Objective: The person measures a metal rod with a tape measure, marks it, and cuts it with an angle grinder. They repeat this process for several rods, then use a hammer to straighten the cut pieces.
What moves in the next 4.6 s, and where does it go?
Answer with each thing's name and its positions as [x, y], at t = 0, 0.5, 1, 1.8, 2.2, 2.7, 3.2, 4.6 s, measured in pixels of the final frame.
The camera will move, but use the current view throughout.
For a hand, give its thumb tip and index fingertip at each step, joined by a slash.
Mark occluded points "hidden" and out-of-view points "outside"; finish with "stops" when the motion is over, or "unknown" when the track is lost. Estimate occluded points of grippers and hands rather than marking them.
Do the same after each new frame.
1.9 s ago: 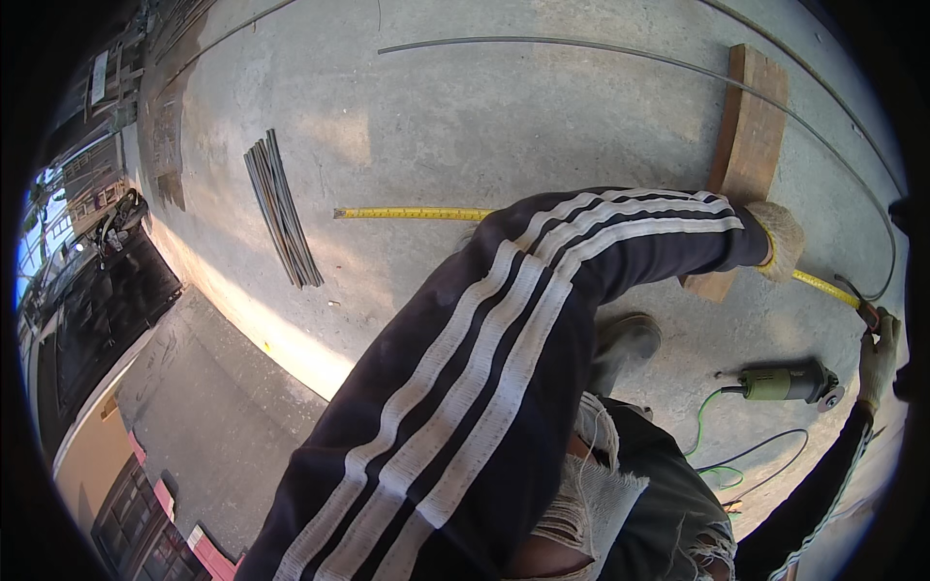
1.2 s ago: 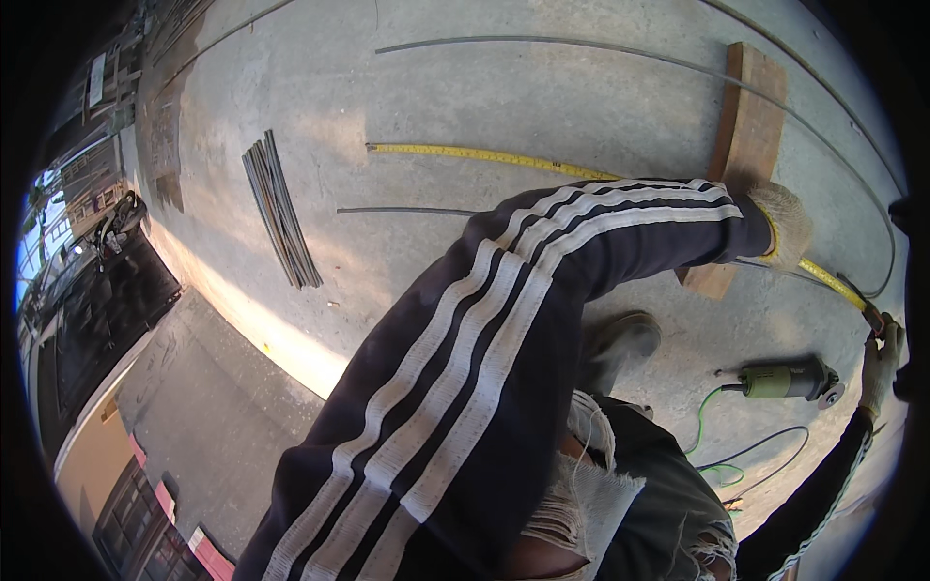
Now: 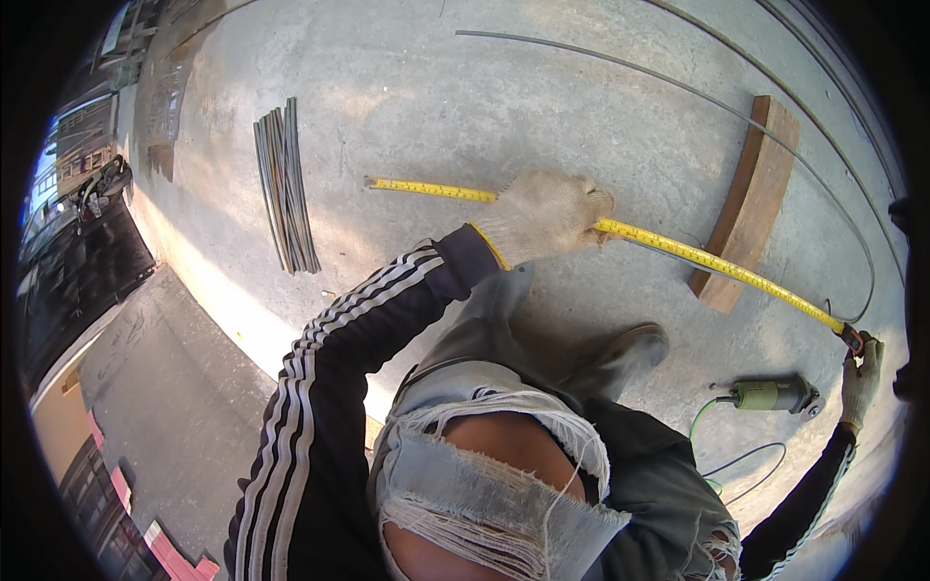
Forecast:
orange and black tape measure with yellow blade: [852, 338] [847, 340] [854, 343] [829, 317] [826, 308] [822, 305] [831, 312] [838, 306]
left hand: [603, 243]/[586, 219] [603, 245]/[587, 225] [595, 248]/[568, 216] [702, 194]/[696, 167] [798, 269]/[789, 244] [819, 279]/[803, 281] [807, 286]/[800, 286] [826, 306]/[817, 295]
right hand: [857, 360]/[863, 335] [852, 359]/[859, 335] [852, 361]/[859, 338] [833, 334]/[841, 314] [830, 323]/[840, 306] [825, 322]/[835, 309] [835, 322]/[845, 313] [849, 315]/[850, 314]

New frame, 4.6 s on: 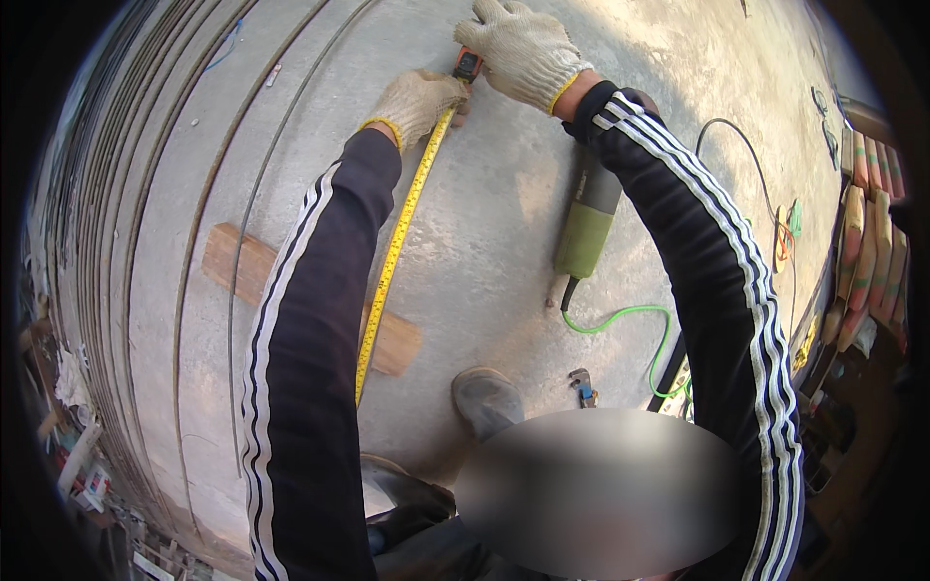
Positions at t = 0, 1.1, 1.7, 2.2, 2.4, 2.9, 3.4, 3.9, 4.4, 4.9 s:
small white chalk piece: hidden [482, 143] [477, 134] [467, 122] [455, 125] [454, 124] [459, 125] [453, 123] [469, 120] hidden
right hand: [475, 47]/[478, 41] [481, 140]/[470, 123] [473, 143]/[467, 127] [468, 130]/[466, 125] [461, 130]/[459, 121] [461, 128]/[461, 120] [462, 129]/[463, 122] [456, 127]/[461, 119] [478, 118]/[476, 116] [493, 42]/[459, 26]

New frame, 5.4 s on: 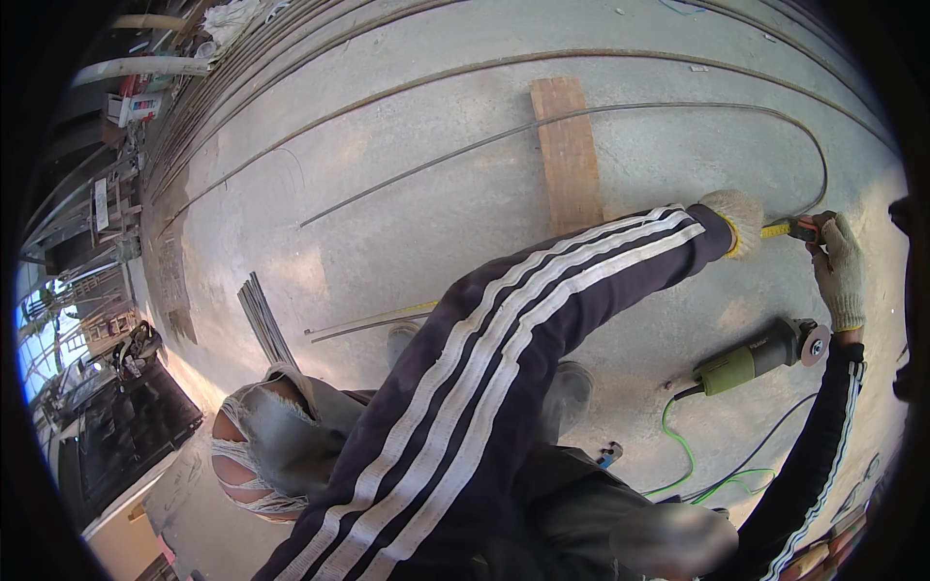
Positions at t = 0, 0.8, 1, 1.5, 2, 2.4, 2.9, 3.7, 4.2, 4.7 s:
orange and black tape measure with yellow blade: [804, 228] [632, 224] [602, 121] [576, 69] [691, 82] [738, 101] [746, 115] [726, 108] [728, 108] [720, 100]
left hand: [747, 246]/[740, 232] [307, 292]/[316, 272] [288, 282]/[292, 252] [332, 245]/[332, 210] [357, 223]/[355, 191] [454, 168]/[460, 130] [449, 156]/[452, 126] [448, 171]/[446, 139] [430, 186]/[425, 152] [541, 107]/[541, 87]
right hand: [819, 247]/[817, 228] [690, 227]/[694, 200] [729, 125]/[715, 81] [716, 84]/[701, 53] [779, 102]/[770, 79] [795, 114]/[790, 94] [798, 128]/[793, 107] [782, 125]/[780, 105] [756, 125]/[757, 109] [740, 110]/[739, 94]

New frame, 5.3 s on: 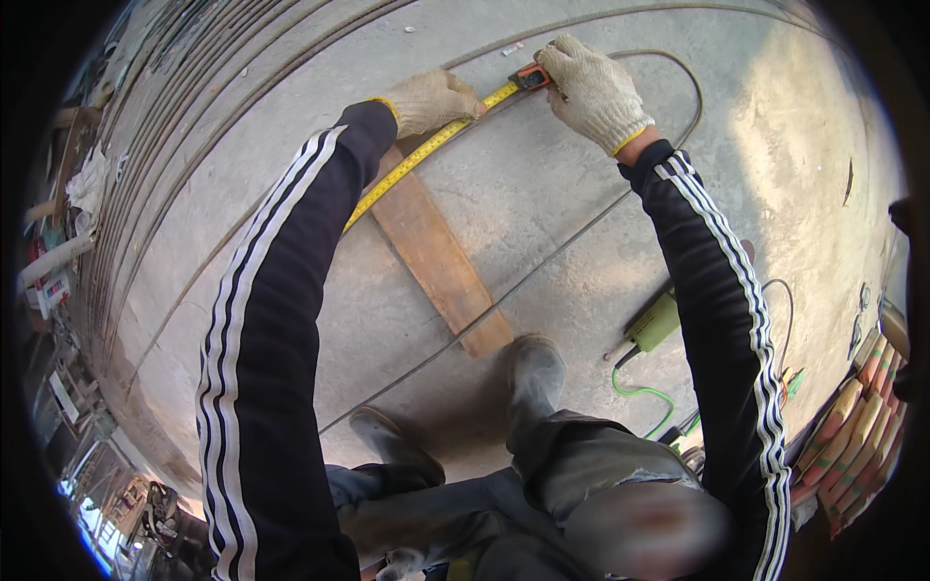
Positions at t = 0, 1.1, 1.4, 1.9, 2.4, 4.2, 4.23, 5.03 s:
orange and black tape measure with yellow blade: [532, 77] [544, 81] [544, 81] [545, 78] [547, 78] [515, 98] stops
left hand: [488, 113]/[472, 105] [517, 108]/[500, 115] [478, 136]/[460, 141] [478, 137]/[463, 139] [478, 130]/[472, 130] stops
right hand: [554, 82]/[546, 58] [566, 92]/[559, 63] [568, 86]/[558, 58] [574, 83]/[559, 57] [577, 82]/[564, 56] [392, 218]/[390, 206] [391, 219]/[389, 207] [381, 216]/[386, 200]

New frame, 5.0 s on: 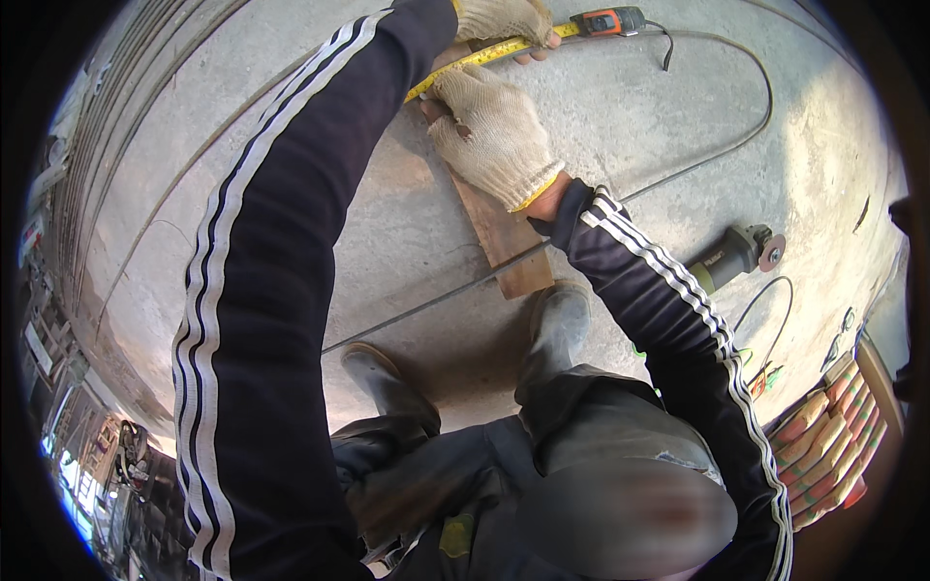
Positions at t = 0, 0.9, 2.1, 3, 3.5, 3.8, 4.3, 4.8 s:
orange and black tape measure with yellow blade: [607, 22] [608, 22] [597, 25] [726, 20] [723, 23] [724, 24] [723, 27] [708, 28]
left hand: [559, 43]/[548, 48] [558, 42]/[549, 45] [551, 51]/[529, 52] [539, 51]/[514, 54] [547, 50]/[518, 59] [551, 52]/[524, 58] [544, 55]/[514, 56] [666, 43]/[639, 34]
right hand: [427, 115]/[435, 98] [426, 118]/[440, 102] [623, 36]/[611, 3] [739, 33]/[738, 24] [732, 31]/[731, 28] [731, 32]/[729, 27] [724, 32]/[726, 27] [723, 40]/[720, 18]

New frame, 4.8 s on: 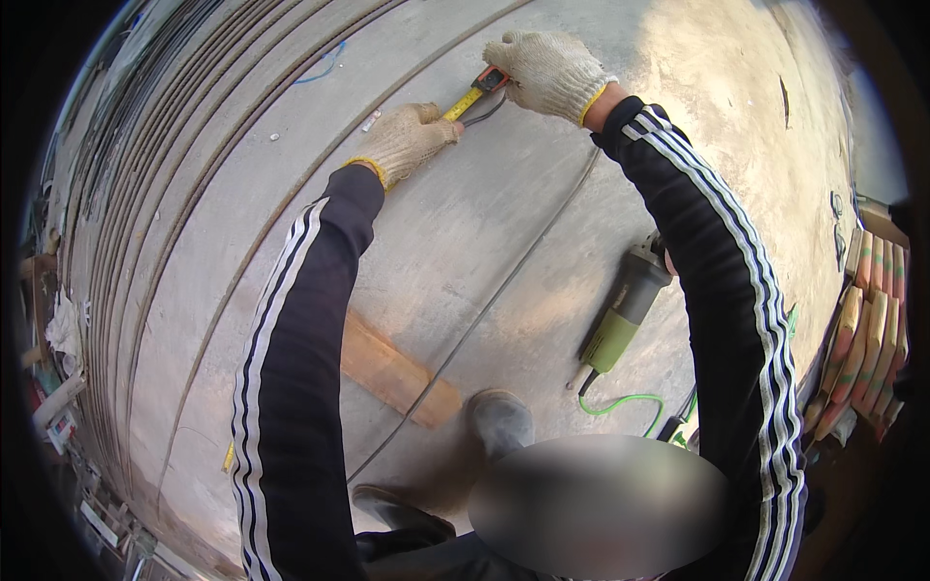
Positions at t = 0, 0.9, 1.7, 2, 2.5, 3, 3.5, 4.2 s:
orange and black tape measure with yellow blade: [490, 80] [518, 63] [518, 72] [522, 69] [533, 63] stops
small white chalk piece: hidden hidden hidden hidden [515, 111] [501, 103] [497, 100] [493, 98]
left hand: [458, 132]/[439, 136] [482, 107]/[470, 123] [480, 108]/[474, 107] [483, 104]/[484, 84] [482, 106]/[484, 84] [479, 110]/[483, 87] [476, 106]/[478, 87] [474, 103]/[478, 84]
right hand: [511, 78]/[496, 57] [531, 64]/[527, 48] [535, 73]/[526, 52] [540, 71]/[535, 55] [513, 115]/[507, 109] [504, 111]/[501, 109] stops

